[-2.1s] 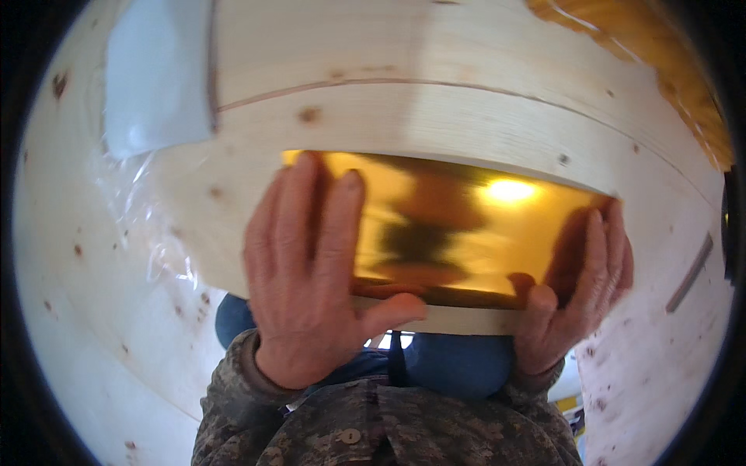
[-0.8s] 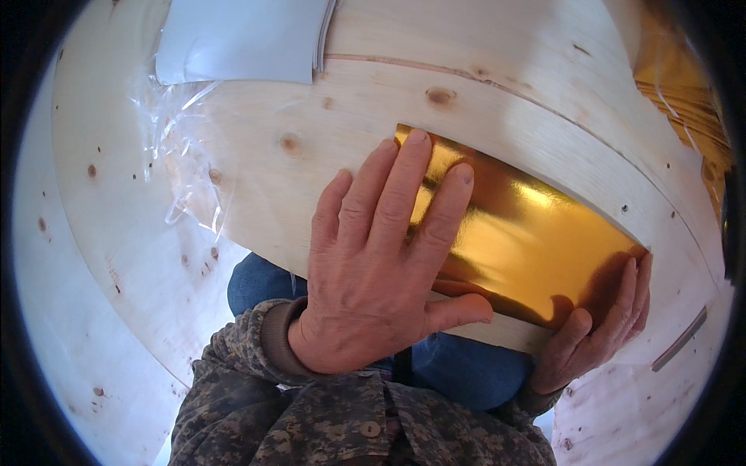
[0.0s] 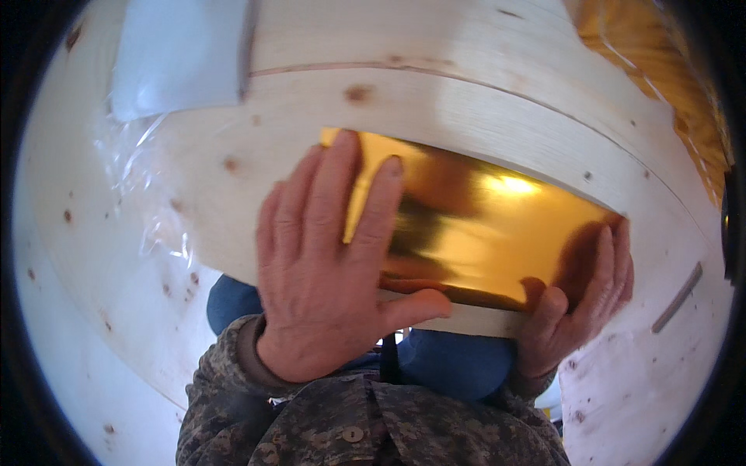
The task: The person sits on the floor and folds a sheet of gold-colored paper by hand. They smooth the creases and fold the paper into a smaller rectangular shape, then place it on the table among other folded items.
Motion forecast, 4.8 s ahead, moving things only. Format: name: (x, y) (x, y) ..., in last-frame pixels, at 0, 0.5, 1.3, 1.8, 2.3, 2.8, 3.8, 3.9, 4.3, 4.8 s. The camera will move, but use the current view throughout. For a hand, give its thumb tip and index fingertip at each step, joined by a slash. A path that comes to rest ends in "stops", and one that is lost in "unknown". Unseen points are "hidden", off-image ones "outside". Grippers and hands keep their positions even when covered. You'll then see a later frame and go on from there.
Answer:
gold foil paper sheet: (469, 226) (477, 223) (501, 172) (511, 162) (501, 174) (504, 178) (500, 171) (501, 173) (486, 174) (488, 172)
left hand: (450, 307)/(380, 168) (452, 254)/(380, 162) (497, 168)/(408, 109) (496, 155)/(415, 96) (479, 136)/(413, 99) (472, 133)/(413, 102) (474, 144)/(414, 98) (474, 144)/(413, 93) (557, 313)/(578, 257) (485, 265)/(444, 194)
right hand: (541, 275)/(605, 228) (533, 254)/(598, 220) (552, 208)/(599, 182) (431, 323)/(486, 274) (586, 257)/(568, 159) (606, 280)/(604, 199) (561, 211)/(579, 191) (559, 208)/(578, 186) (555, 206)/(575, 175) (563, 200)/(578, 178)

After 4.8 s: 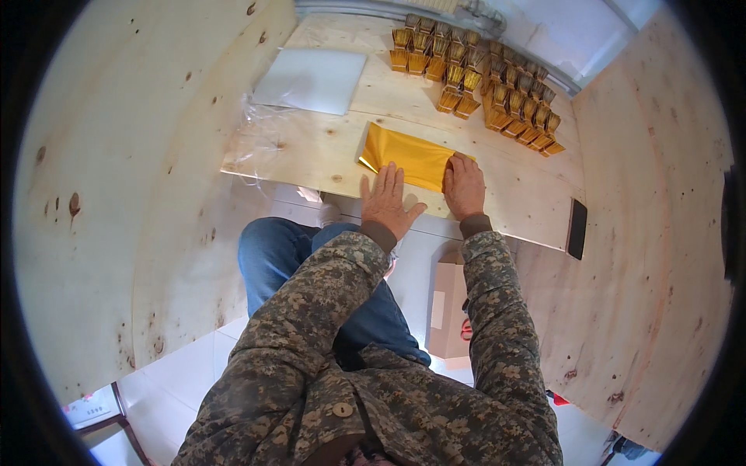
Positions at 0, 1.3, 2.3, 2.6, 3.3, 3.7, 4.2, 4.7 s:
gold foil paper sheet: (415, 158) (420, 162) (421, 165) (420, 168) (419, 170) (420, 172) (421, 173) (416, 177)
left hand: (422, 206)/(400, 168) (388, 194)/(391, 166) (381, 217)/(381, 170) (380, 219)/(383, 177) (379, 216)/(382, 179) (380, 212)/(379, 172) (394, 185)/(397, 158) (379, 198)/(383, 160)
right hand: (449, 170)/(452, 159) (360, 196)/(383, 167) (422, 203)/(450, 190) (437, 209)/(462, 196) (441, 212)/(465, 195) (436, 214)/(458, 197) (447, 205)/(463, 191) (452, 186)/(466, 170)

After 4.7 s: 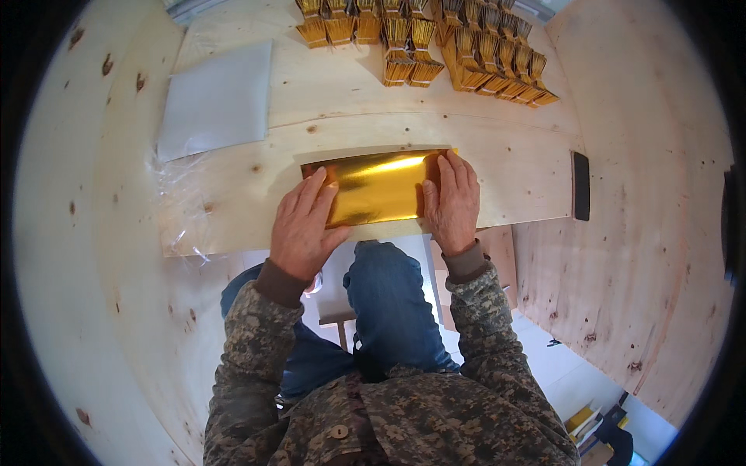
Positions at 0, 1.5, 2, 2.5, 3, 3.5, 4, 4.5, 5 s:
left hand: (343, 229)/(332, 183) (321, 241)/(332, 218) (324, 244)/(330, 223) (338, 246)/(328, 229) (328, 232)/(316, 191) (324, 232)/(318, 195) (345, 257)/(335, 210) (357, 253)/(340, 212) (311, 211)/(308, 198)
right hand: (428, 182)/(442, 156) (439, 184)/(448, 158) (371, 260)/(365, 225) (356, 245)/(356, 234) (371, 215)/(375, 213) (372, 207)/(379, 198) (378, 207)/(376, 191) (378, 199)/(374, 184) (362, 227)/(360, 208)

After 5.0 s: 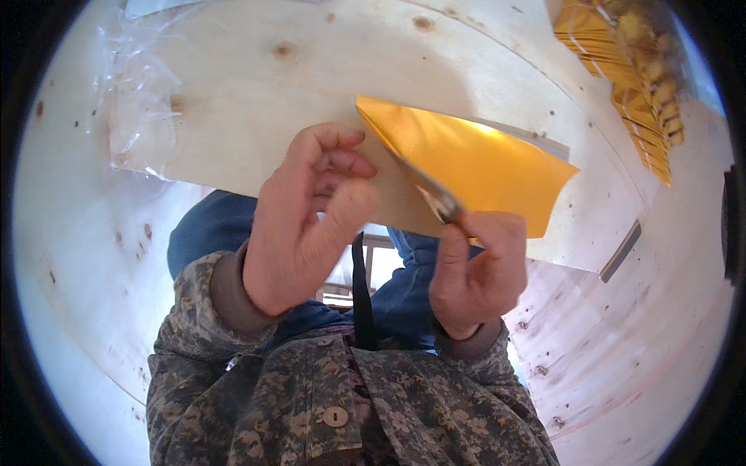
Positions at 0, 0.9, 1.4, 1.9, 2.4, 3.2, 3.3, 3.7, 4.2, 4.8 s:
gold foil paper sheet: (478, 169) outside outside outside outside outside outside outside outside outside
left hand: (378, 193)/(366, 141) outside outside outside outside outside outside outside outside outside
right hand: (437, 227)/(454, 207) outside/(585, 424) outside/(552, 460) outside outside outside outside outside outside outside/(556, 458)

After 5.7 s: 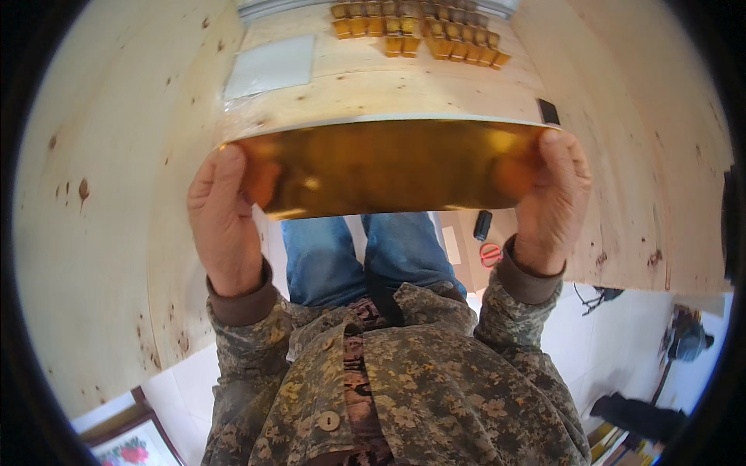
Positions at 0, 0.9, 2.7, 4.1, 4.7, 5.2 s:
gold foil paper sheet: (390, 165) (399, 163) (391, 114) (394, 121) (401, 117) (384, 109)
left hand: (228, 154)/(251, 142) (215, 155)/(238, 141) (340, 99)/(334, 106) (373, 109)/(398, 100) (384, 101)/(394, 100) (429, 119)/(432, 94)
right hand: (546, 136)/(542, 134) (528, 132)/(526, 125) (438, 92)/(441, 95) stops

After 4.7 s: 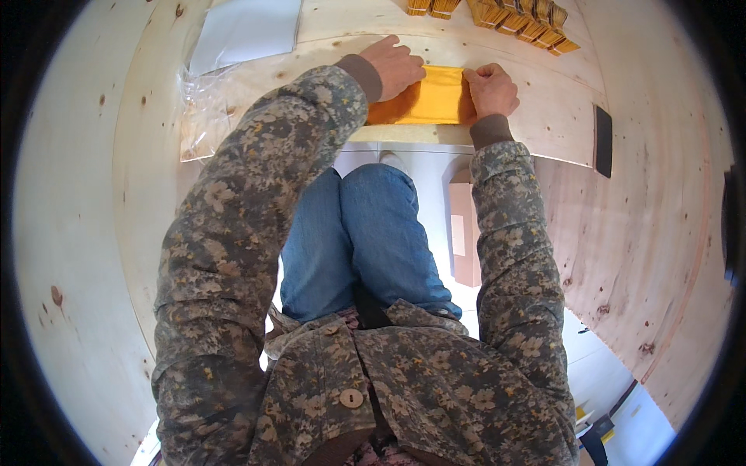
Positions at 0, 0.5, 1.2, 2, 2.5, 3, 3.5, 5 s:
gold foil paper sheet: (420, 97) (398, 81) (406, 84) (407, 88) (409, 88) (403, 85) stops
left hand: (398, 77)/(413, 75) (457, 109)/(466, 74) (465, 149)/(481, 104) (453, 155)/(483, 116) (460, 149)/(478, 118) (459, 124)/(475, 98) (472, 152)/(476, 116) (476, 146)/(477, 111)

